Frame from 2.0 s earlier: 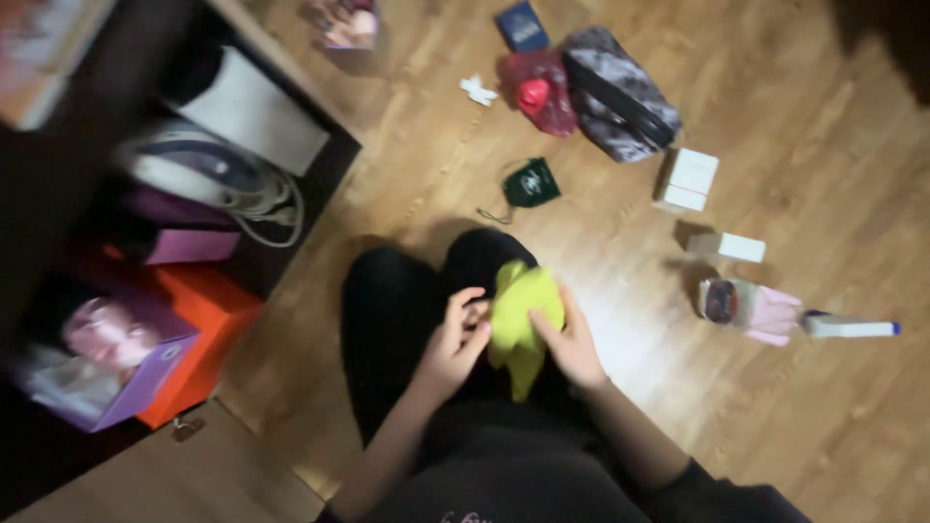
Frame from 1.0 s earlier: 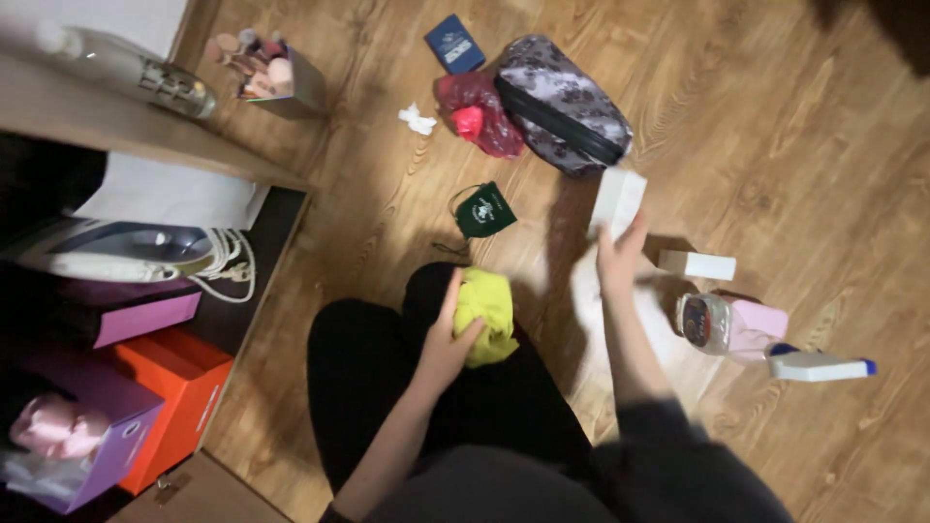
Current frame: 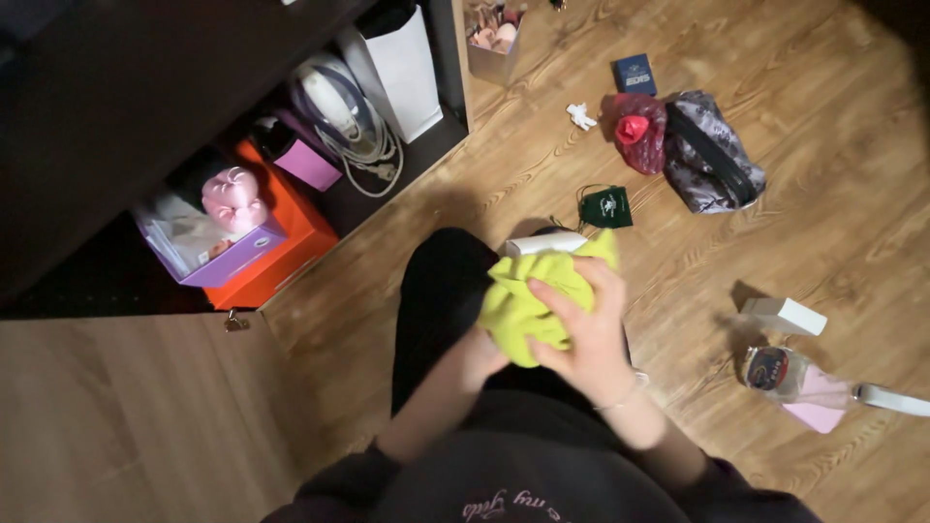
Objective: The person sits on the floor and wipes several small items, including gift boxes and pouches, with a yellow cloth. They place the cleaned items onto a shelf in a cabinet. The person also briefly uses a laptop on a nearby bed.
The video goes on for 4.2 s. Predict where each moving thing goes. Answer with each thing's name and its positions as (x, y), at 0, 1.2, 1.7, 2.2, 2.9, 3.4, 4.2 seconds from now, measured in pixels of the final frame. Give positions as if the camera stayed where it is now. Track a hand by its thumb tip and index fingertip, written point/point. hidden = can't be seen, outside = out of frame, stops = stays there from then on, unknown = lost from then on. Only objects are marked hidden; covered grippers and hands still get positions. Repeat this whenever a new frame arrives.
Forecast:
yellow cloth: (541, 302) (478, 291) (485, 246) (456, 345) (443, 277) (403, 269) (441, 248)
white gift box: (545, 247) (502, 307) (470, 283) (416, 251) (310, 258) (308, 233) outside
left hand: (525, 286)/(551, 265) (456, 321)/(504, 257) (426, 248)/(485, 223) (405, 260)/(401, 229) (331, 275)/(282, 244) (306, 260)/(258, 242) outside
right hand: (529, 334)/(535, 284) (517, 303)/(486, 277) (527, 269)/(490, 234) (442, 306)/(433, 272) (439, 247)/(435, 214) (392, 236)/(371, 208) (434, 205)/(421, 203)

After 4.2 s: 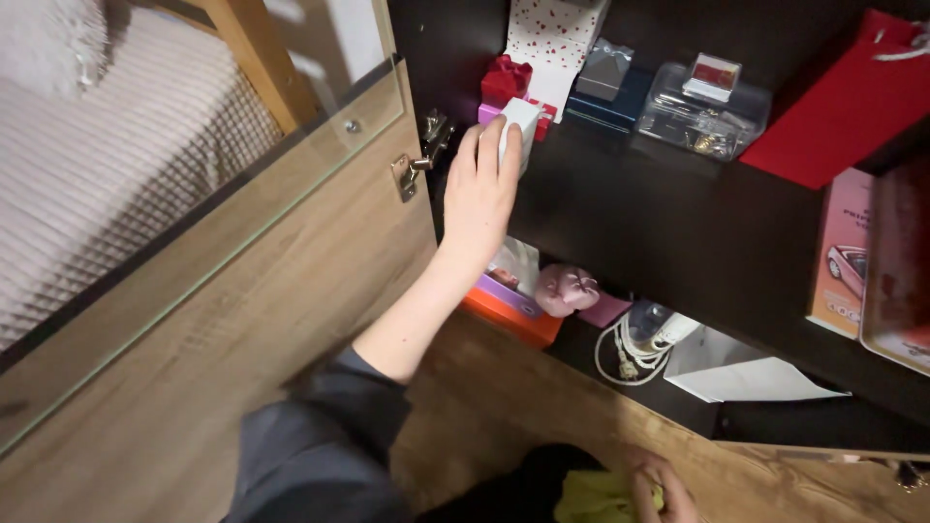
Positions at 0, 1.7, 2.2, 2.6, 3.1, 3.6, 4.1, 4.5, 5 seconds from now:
yellow cloth: (599, 498) (603, 496) (603, 509) (603, 519) outside outside outside outside outside
left hand: (506, 176)/(511, 124) outside outside outside (599, 69)/(599, 30) outside outside outside outside

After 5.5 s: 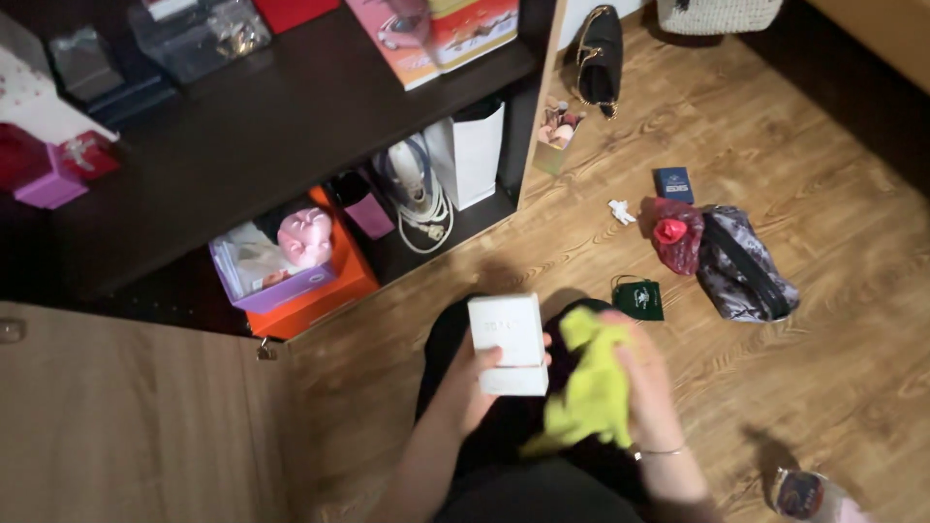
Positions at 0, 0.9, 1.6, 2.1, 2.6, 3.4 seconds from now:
yellow cloth: (591, 384) (539, 358) (533, 365) (538, 370) (519, 369) (483, 439)
white gift box: (509, 344) (532, 397) (520, 384) (499, 343) (523, 351) (431, 340)
left hand: (502, 349)/(511, 316) (493, 349)/(544, 324) (489, 340)/(536, 338) (466, 329)/(516, 308) (481, 331)/(529, 312) (408, 313)/(471, 292)
right hand: (612, 347)/(597, 323) (539, 392)/(517, 361) (528, 381)/(506, 351) (533, 384)/(508, 353) (527, 397)/(497, 371) (501, 440)/(481, 428)

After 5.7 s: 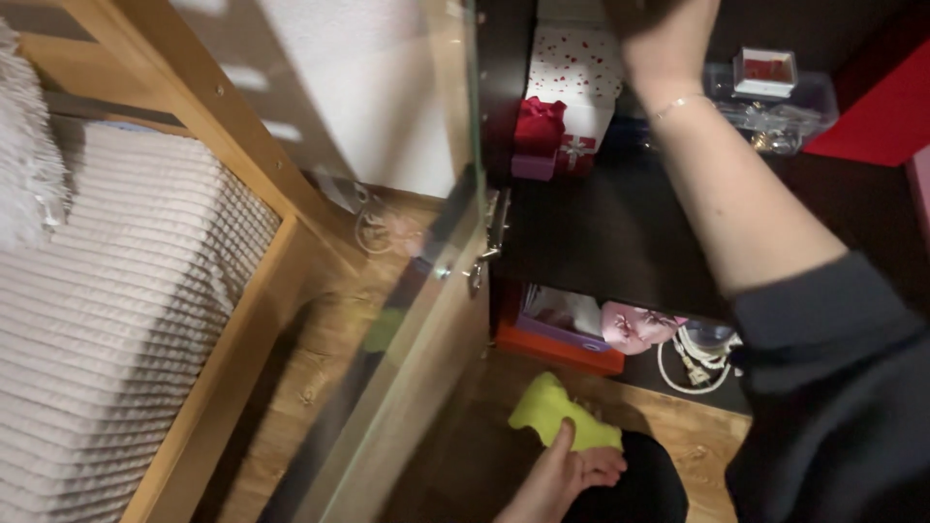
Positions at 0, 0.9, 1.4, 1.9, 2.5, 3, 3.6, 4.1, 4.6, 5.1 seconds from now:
yellow cloth: (561, 414) outside outside outside outside outside outside outside outside outside
left hand: (564, 423)/(617, 458) outside outside outside outside outside outside outside outside outside

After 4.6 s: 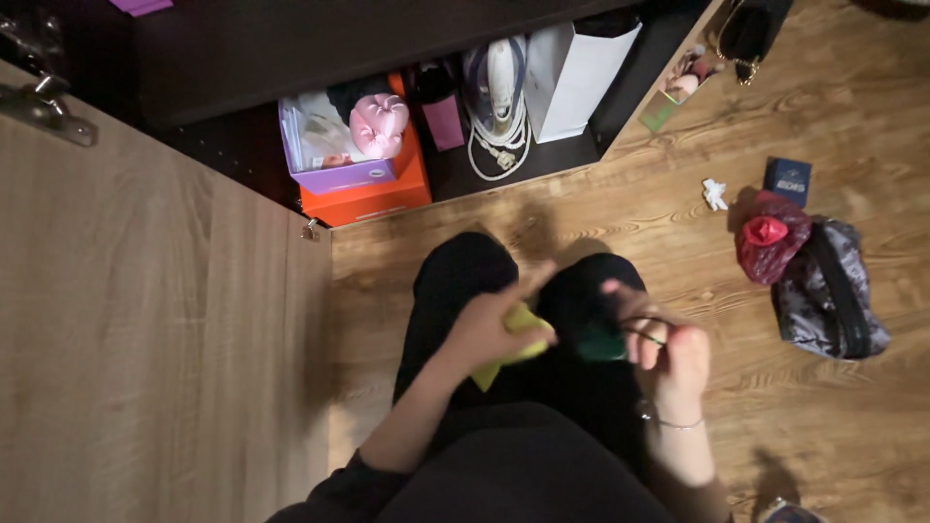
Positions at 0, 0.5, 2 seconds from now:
yellow cloth: (516, 337) (555, 367) (487, 335)
dark green drawstring pouch: (596, 334) (573, 338) (490, 251)
left hand: (550, 327)/(536, 268) (587, 387)/(588, 328) (484, 281)/(488, 285)
right hand: (685, 333)/(643, 363) (598, 310)/(570, 302) (492, 191)/(490, 153)

